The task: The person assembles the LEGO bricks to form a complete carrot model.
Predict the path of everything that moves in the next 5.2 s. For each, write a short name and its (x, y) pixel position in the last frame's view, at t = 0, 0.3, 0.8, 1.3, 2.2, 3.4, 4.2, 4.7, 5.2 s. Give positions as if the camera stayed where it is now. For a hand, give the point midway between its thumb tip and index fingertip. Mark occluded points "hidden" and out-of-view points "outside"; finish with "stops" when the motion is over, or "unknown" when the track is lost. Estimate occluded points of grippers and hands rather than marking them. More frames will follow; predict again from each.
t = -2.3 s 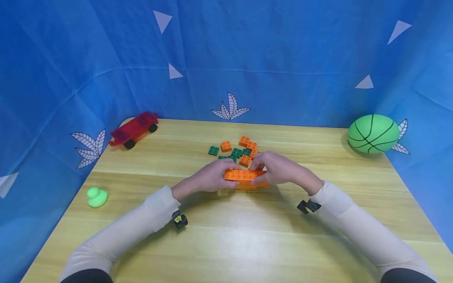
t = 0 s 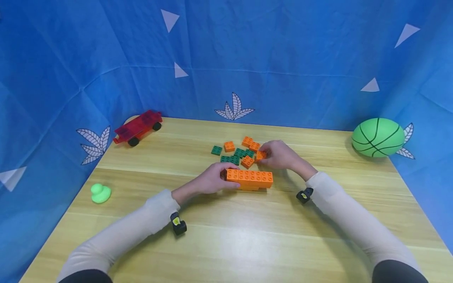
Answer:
orange square LEGO brick: (260, 156) (258, 153) (242, 165) (238, 170) (240, 171) (239, 171) stops
right hand: (259, 157) (257, 154) (240, 168) (238, 174) (241, 177) (249, 164) (248, 164) (252, 160) (250, 168)

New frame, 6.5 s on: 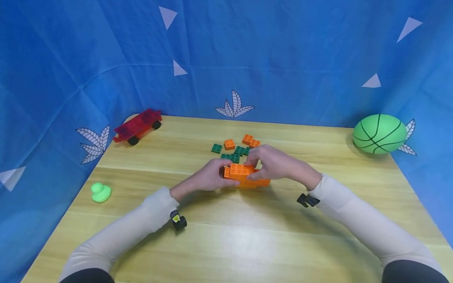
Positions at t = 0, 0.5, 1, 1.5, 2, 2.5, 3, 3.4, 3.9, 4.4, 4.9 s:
orange square LEGO brick: (255, 144) (255, 144) (255, 144) (255, 144) (257, 143) (262, 153) (262, 169) stops
right hand: (247, 174) (248, 174) (248, 163) (254, 143) (256, 144) (260, 155) (261, 172) (259, 174) stops

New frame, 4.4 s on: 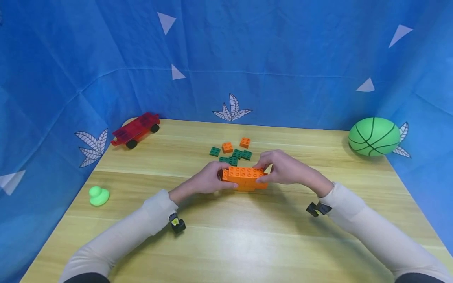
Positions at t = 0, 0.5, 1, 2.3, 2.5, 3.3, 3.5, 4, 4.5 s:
orange square LEGO brick: (227, 148) (227, 148) (227, 148) (235, 159) (235, 166) (238, 168) stops
left hand: (239, 181) (238, 181) (227, 146) (238, 161) (238, 168) (241, 170) stops
right hand: (256, 177) (255, 177) (256, 177) (247, 176) stops

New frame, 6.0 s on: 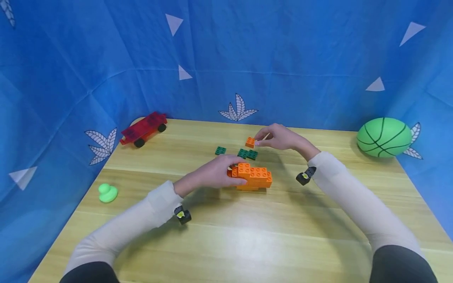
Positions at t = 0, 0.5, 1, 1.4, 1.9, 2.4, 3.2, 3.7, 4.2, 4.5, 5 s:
orange square LEGO brick: (251, 142) (250, 142) (254, 137) (259, 152) (258, 167) stops
left hand: (249, 174) (250, 174) (249, 176) (248, 177) (248, 177) (248, 176) (249, 176) (249, 176) (249, 176) (249, 177) (241, 155)
right hand: (256, 143) (250, 140) (253, 139) (257, 155) (257, 171) stops

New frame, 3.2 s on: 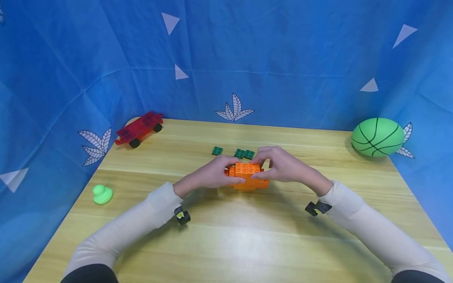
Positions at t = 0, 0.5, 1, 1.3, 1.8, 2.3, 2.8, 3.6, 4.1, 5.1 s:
dark green square LEGO plate: (217, 151) (217, 151) (217, 151) (217, 151) (217, 151) (217, 151) (218, 149) (236, 164) stops
left hand: (246, 176) (247, 176) (246, 176) (246, 177) (239, 155) (220, 151) (222, 150) (241, 167) (241, 168) (242, 171)

